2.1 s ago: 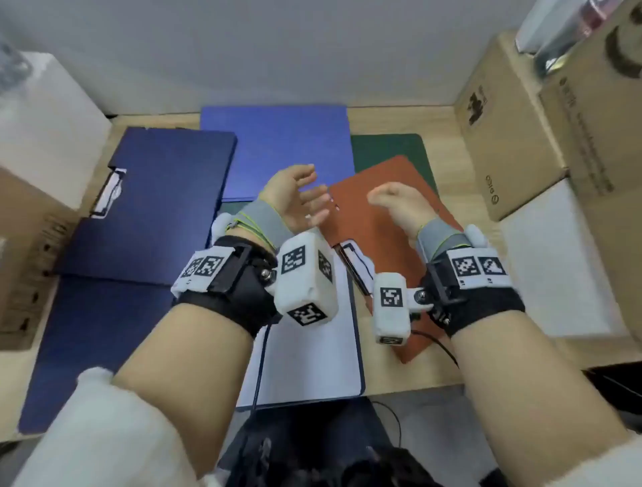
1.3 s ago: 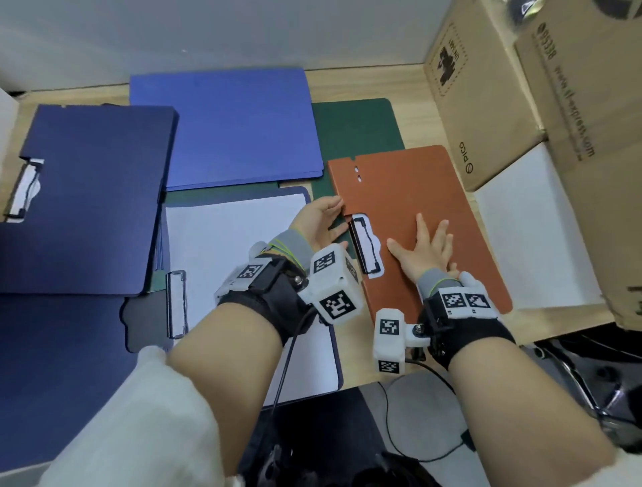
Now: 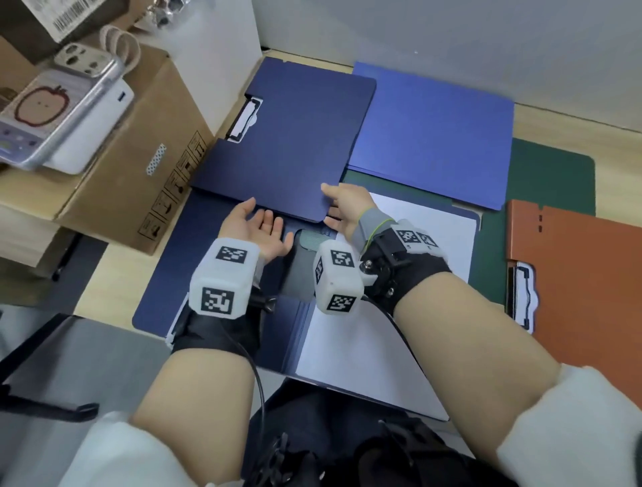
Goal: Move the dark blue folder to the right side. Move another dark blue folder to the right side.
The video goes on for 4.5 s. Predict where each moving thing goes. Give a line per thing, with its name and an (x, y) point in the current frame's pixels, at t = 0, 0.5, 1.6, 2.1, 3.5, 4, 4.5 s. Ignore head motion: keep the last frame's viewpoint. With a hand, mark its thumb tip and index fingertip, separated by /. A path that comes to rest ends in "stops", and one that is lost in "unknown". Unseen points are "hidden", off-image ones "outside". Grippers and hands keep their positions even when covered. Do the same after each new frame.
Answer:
dark blue clipboard folder: (291, 139) (325, 120) (550, 291) (564, 297) (584, 284) stops
dark blue clipboard folder: (296, 291) (296, 291) (296, 291) (296, 291) (311, 268) (308, 278) (384, 282)
left hand: (259, 197)/(271, 204) (231, 179)/(236, 177) (544, 280)/(545, 278) (535, 287)/(561, 279) (191, 349)/(188, 341) (221, 334)/(240, 310) (351, 293)/(348, 288)
right hand: (321, 188)/(320, 184) (389, 168)/(378, 152) (614, 344)/(628, 324) (602, 324)/(625, 312) (259, 339)/(242, 310) (253, 277)/(257, 276) (433, 289)/(433, 281)

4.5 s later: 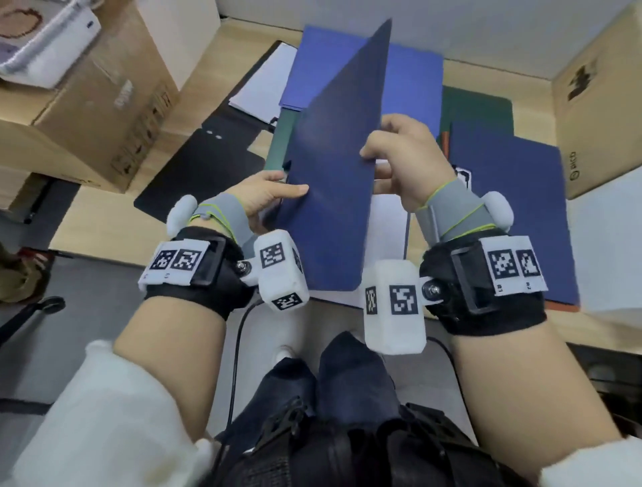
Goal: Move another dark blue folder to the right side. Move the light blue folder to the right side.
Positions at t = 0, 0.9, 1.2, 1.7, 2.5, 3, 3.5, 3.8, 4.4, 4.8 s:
dark blue clipboard folder: (336, 186) (356, 189) (432, 194) (488, 229) (529, 230) (529, 230) (529, 230) (529, 230) (529, 230) hidden
light blue folder: (401, 85) (401, 85) (401, 85) (401, 85) (401, 85) (373, 63) (400, 19) outside (516, 166) (529, 199)
left hand: (306, 189)/(302, 181) (288, 138)/(300, 158) (385, 144)/(388, 138) (464, 187)/(477, 178) (330, 94)/(325, 119) (311, 101)/(347, 102) (352, 39)/(371, 43) (327, 60)/(353, 77) (448, 152)/(445, 143) (465, 190)/(462, 173)
right hand: (364, 154)/(361, 140) (418, 185)/(429, 189) (502, 175)/(523, 163) (518, 200)/(546, 192) (367, 140)/(366, 111) (370, 140)/(376, 108) (424, 31)/(418, 35) outside (567, 164)/(583, 175) (537, 223)/(559, 219)

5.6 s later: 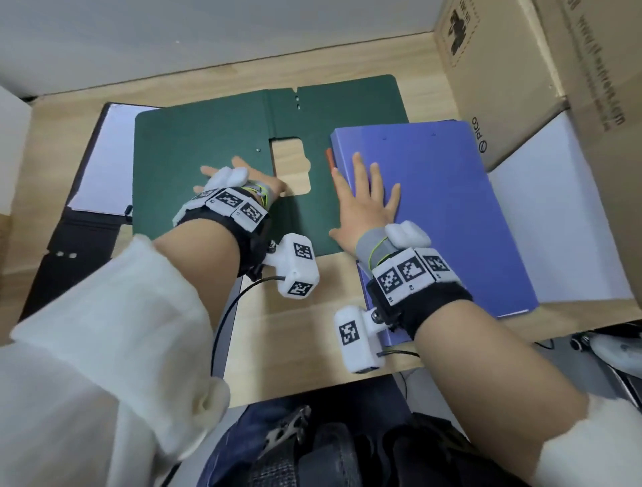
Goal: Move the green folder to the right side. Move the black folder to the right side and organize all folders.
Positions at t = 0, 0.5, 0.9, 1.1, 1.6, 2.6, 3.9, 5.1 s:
dark green clipboard folder: (266, 161) (266, 169) (239, 166) (217, 135) (102, 77) (423, 229) (362, 233) (362, 233)
olive folder with black interior: (90, 226) (90, 226) (90, 226) (90, 226) (90, 226) (90, 226) (160, 245) (180, 164)
left hand: (290, 186)/(240, 169) (283, 183)/(234, 155) (249, 167)/(196, 131) (205, 117)/(196, 117) (95, 90)/(70, 74) (377, 233)/(382, 231) (81, 361)/(70, 392) (166, 251)/(168, 251)
right hand: (339, 227)/(338, 166) (368, 226)/(336, 165) (366, 218)/(336, 160) (314, 203)/(283, 152) (224, 127)/(197, 82) (414, 225)/(422, 198) (195, 290)/(169, 267) (201, 258)/(212, 250)

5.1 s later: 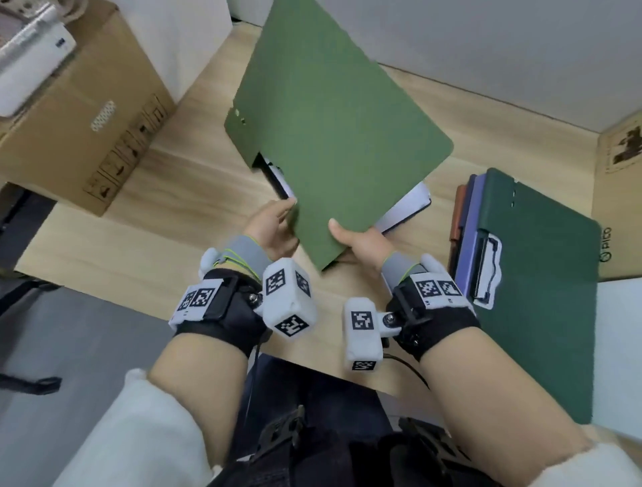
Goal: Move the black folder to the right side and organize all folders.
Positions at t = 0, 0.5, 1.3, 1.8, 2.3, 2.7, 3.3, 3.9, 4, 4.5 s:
brown clipboard folder: (458, 213) (458, 213) (458, 213) (458, 213) (458, 213) (470, 202) outside (618, 35) (622, 34) outside
dark blue clipboard folder: hidden hidden hidden hidden hidden hidden hidden (638, 49) outside outside
dark blue clipboard folder: (465, 216) (465, 216) hidden hidden hidden hidden hidden outside outside outside
light blue folder: (469, 233) (469, 233) (469, 233) (469, 233) (469, 233) (491, 207) (462, 55) (605, 80) (617, 79) outside
dark green clipboard folder: (537, 286) (537, 286) (537, 286) (537, 286) (537, 286) (583, 197) (604, 41) outside outside outside
olive folder with black interior: (336, 136) (328, 155) (520, 263) (545, 275) (539, 276) (551, 269) (619, 142) (573, 199) (593, 205) (639, 205)
left hand: (296, 201)/(298, 202) (275, 194)/(281, 195) (485, 273)/(468, 255) (545, 288)/(470, 243) (521, 278)/(463, 258) (535, 273)/(491, 264) (463, 191)/(445, 144) (427, 202)/(432, 124) (449, 201)/(445, 125) (494, 149)/(479, 67)
right hand: (326, 224)/(328, 221) (376, 206)/(389, 195) (560, 277)/(575, 289) (574, 305)/(593, 317) (570, 303)/(588, 313) (583, 293)/(575, 308) outside/(616, 179) outside outside outside

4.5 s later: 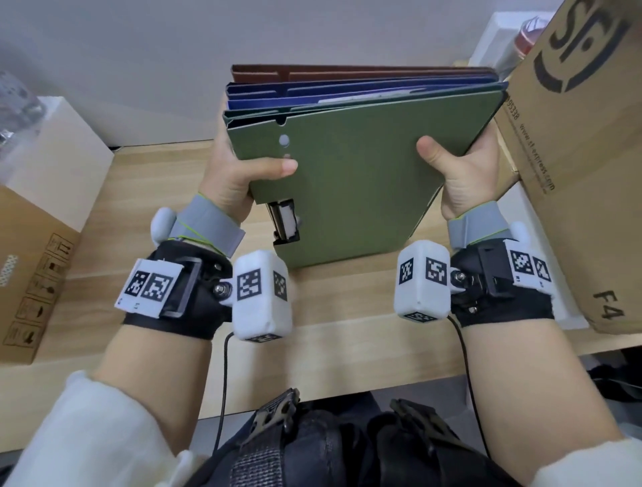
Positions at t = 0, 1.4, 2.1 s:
brown clipboard folder: (361, 72) (365, 89) hidden
dark blue clipboard folder: (356, 84) (366, 100) hidden
dark blue clipboard folder: (356, 90) (367, 109) hidden
light blue folder: (356, 98) (365, 120) (328, 196)
dark green clipboard folder: (356, 104) (369, 129) (335, 131)
olive folder with black interior: (356, 179) (359, 194) (382, 184)
left hand: (291, 176)/(271, 129) (301, 259)/(285, 248) (350, 233)/(348, 232)
right hand: (412, 147)/(443, 114) (379, 241)/(390, 215) (413, 218)/(419, 216)

